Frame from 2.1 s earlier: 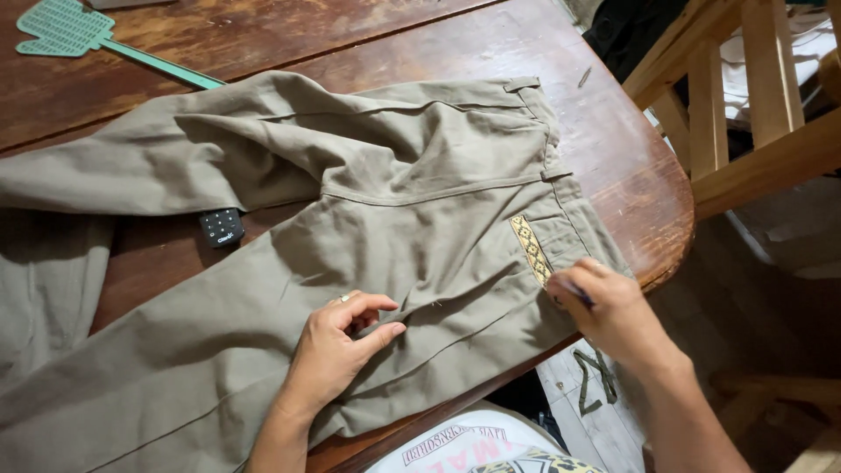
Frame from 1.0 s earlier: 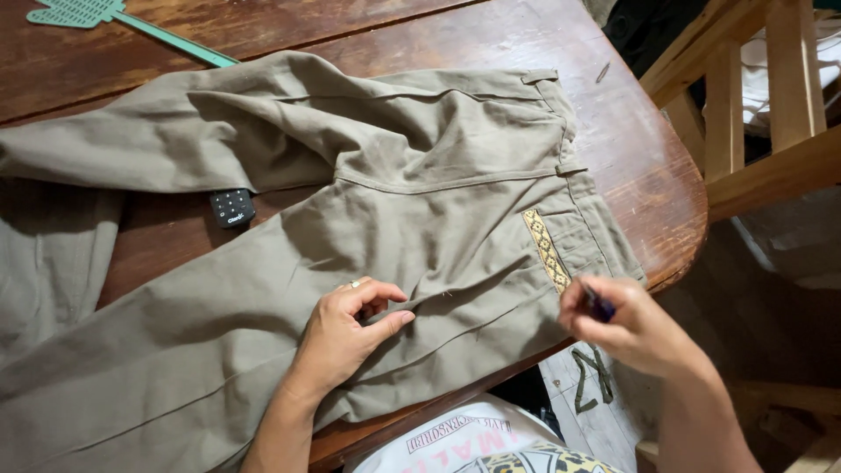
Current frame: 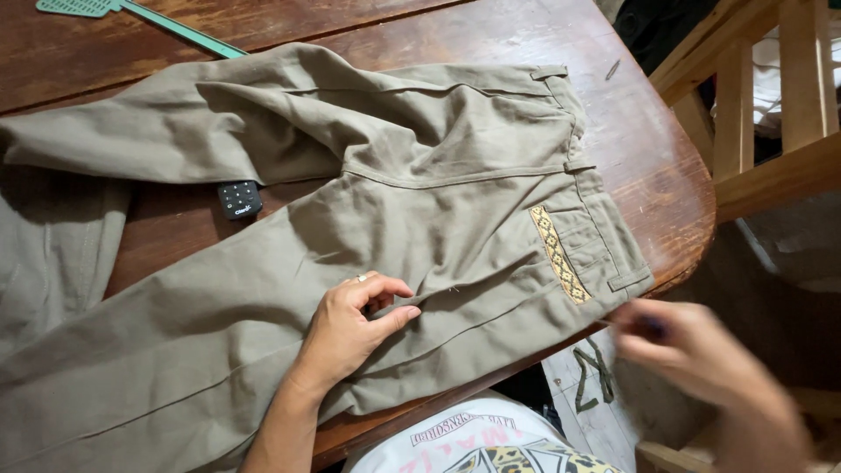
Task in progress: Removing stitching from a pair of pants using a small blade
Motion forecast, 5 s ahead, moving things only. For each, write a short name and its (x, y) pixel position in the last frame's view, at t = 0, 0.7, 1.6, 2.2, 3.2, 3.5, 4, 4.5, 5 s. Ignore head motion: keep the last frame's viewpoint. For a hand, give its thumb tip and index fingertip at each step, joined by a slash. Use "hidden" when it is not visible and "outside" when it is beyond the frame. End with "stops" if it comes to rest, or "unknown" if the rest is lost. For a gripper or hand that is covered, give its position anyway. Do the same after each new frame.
small blue-handled blade: (647, 328) (758, 305) (668, 262) hidden (426, 341) (426, 340) (422, 337) (488, 288) (494, 300)
left hand: (416, 312)/(410, 301) (416, 313)/(410, 302) (391, 322)/(387, 316) (400, 323)/(387, 320) (385, 319)/(373, 344) (388, 319)/(374, 344) (390, 320)/(374, 338) (383, 316)/(375, 337) (442, 282)/(446, 295)
right hand: (616, 344)/(621, 349) (710, 314)/(708, 307) (628, 262)/(650, 280) (541, 287)/(532, 281) (412, 344)/(442, 358) (412, 341)/(439, 354) (410, 340)/(429, 350) (478, 286)/(470, 297) (475, 295)/(475, 287)

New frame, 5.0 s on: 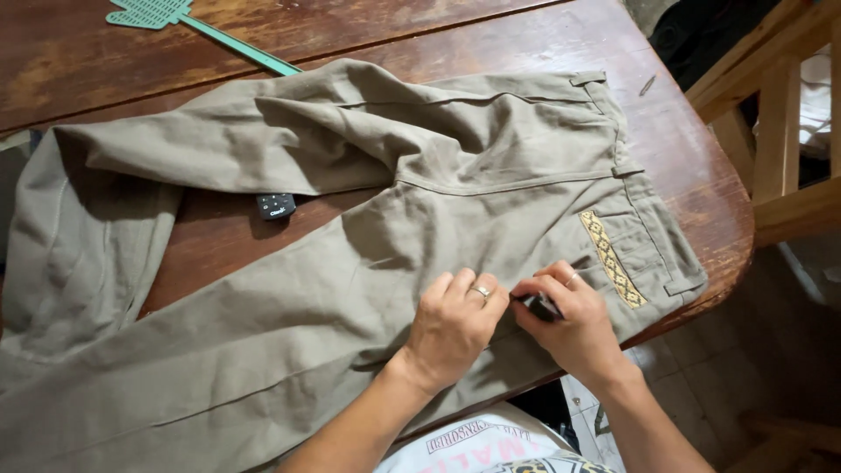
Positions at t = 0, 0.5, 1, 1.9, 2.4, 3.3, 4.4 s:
small blue-handled blade: (539, 306) (546, 305) (531, 317) (559, 298) (536, 309) (537, 338) (463, 399)
left hand: (491, 285)/(494, 298) (501, 297)/(490, 311) (495, 298)/(489, 314) (493, 296)/(486, 315) (488, 301)/(486, 304) (492, 311)/(477, 311) (451, 325)/(446, 320)
right hand: (518, 301)/(519, 292) (535, 312)/(534, 299) (522, 324)/(551, 339) (536, 297)/(537, 296) (512, 307)/(513, 304) (507, 349)/(515, 350) (451, 406)/(437, 405)

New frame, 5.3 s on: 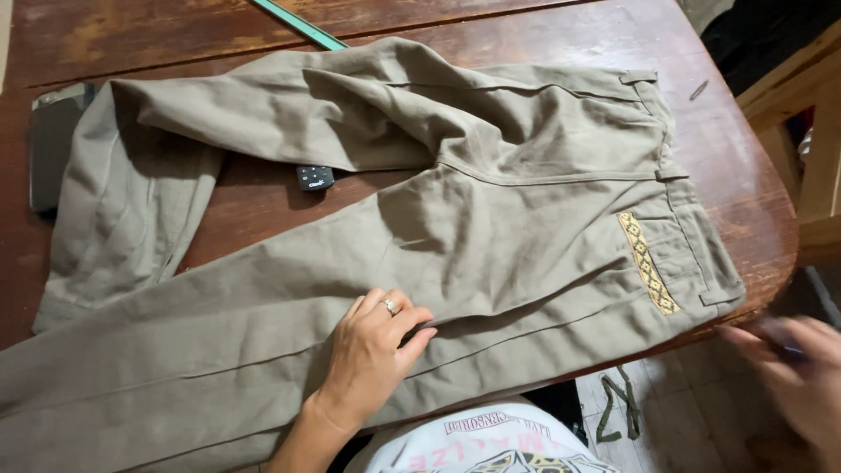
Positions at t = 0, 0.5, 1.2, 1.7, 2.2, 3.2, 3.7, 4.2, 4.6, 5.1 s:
small blue-handled blade: (783, 346) (593, 273) (445, 326) (443, 322) (440, 316) (518, 288) (493, 300) (493, 296) (548, 279) (508, 290)
left hand: (431, 329)/(425, 323) (426, 322)/(426, 318) (420, 321)/(422, 319) (422, 320)/(422, 322) (421, 319)/(420, 324) (471, 296)/(476, 286) (464, 291)/(467, 298) (464, 294)/(467, 299) (463, 317)/(462, 302) (465, 312)/(461, 302)
right hand: (728, 338)/(753, 345) (571, 269)/(581, 262) (435, 331)/(449, 337) (433, 329)/(446, 334) (431, 322)/(452, 331) (507, 294)/(517, 317) (483, 305)/(506, 318) (482, 302)/(506, 317) (548, 248)/(520, 264) (476, 293)/(474, 288)

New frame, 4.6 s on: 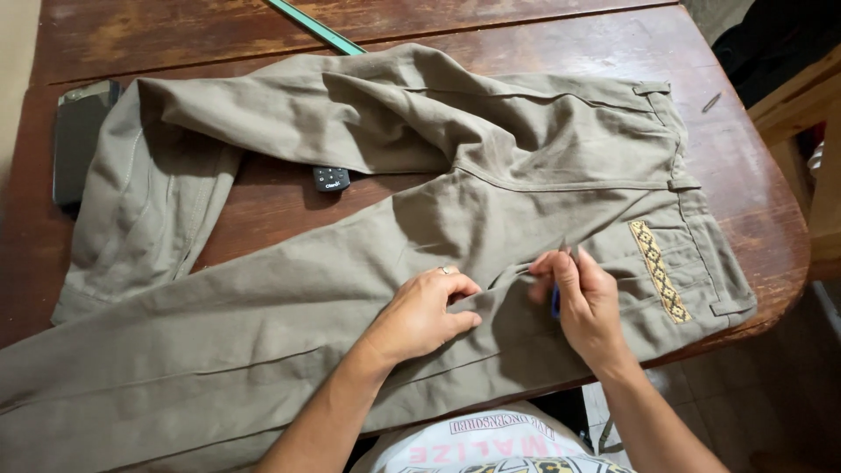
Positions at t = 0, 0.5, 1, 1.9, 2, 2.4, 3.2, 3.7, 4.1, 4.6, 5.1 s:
small blue-handled blade: (560, 284) (520, 294) (507, 320) (494, 311) (497, 310) (653, 332) (751, 323) (766, 310) (663, 295) (525, 273) (434, 322)
left hand: (474, 319)/(473, 304) (476, 314)/(472, 305) (478, 307)/(471, 303) (459, 324)/(453, 316) (459, 324)/(454, 316) (443, 359)/(419, 332) (362, 349)/(357, 355) (357, 323)/(364, 315) (395, 341)/(381, 331) (375, 309)/(368, 336) (380, 319)/(387, 330)
right hand: (561, 253)/(532, 268) (488, 296)/(486, 291) (508, 328)/(494, 314) (486, 311)/(484, 323) (488, 311)/(486, 322) (624, 335)/(613, 341) (706, 312)/(737, 336) (721, 293)/(746, 313) (757, 303)/(744, 309) (510, 271)/(511, 273) (427, 329)/(437, 338)

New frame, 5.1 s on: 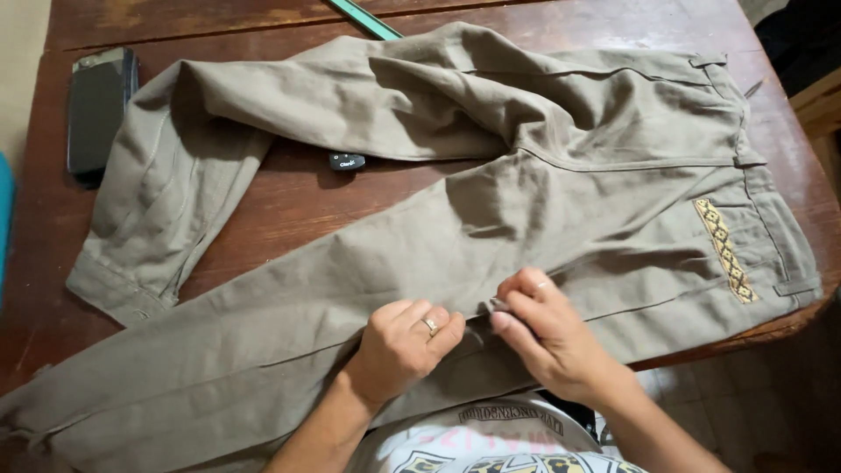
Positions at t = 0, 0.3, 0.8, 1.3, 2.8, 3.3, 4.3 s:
small blue-handled blade: (505, 311) (494, 331) (497, 337) (492, 332) (490, 331) (487, 330) (585, 311)
left hand: (451, 310)/(457, 320) (450, 313)/(450, 328) (458, 315)/(444, 336) (461, 314)/(445, 330) (464, 315)/(447, 328) (465, 314)/(445, 328) (492, 307)/(483, 308)
right hand: (501, 318)/(506, 326) (486, 331)/(511, 350) (481, 335)/(503, 354) (479, 331)/(500, 347) (476, 331)/(500, 349) (475, 328)/(500, 344) (583, 308)/(572, 331)

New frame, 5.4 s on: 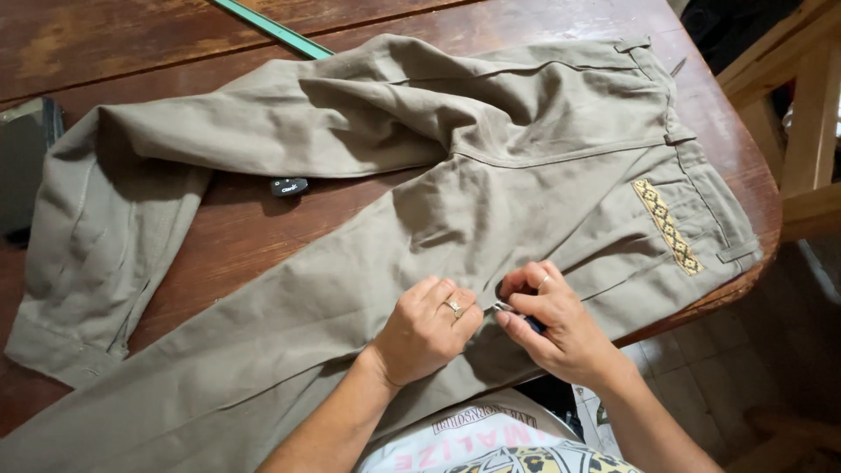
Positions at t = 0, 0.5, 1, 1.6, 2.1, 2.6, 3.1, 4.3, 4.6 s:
small blue-handled blade: (518, 315) (516, 319) (513, 322) (521, 318) (525, 309) (505, 360) (486, 332) (611, 289) (596, 246)
left hand: (471, 297)/(469, 316) (471, 298)/(465, 323) (473, 303)/(466, 325) (472, 298)/(466, 324) (475, 299)/(466, 314) (457, 331)/(450, 318) (441, 332)/(439, 327) (365, 359)/(360, 347) (368, 347)/(362, 346)
right hand: (499, 317)/(520, 329) (499, 321)/(522, 336) (496, 323)/(518, 337) (504, 315)/(522, 329) (496, 308)/(491, 293) (494, 360)/(481, 361) (464, 338)/(455, 354) (585, 289)/(591, 244) (578, 242)/(577, 232)

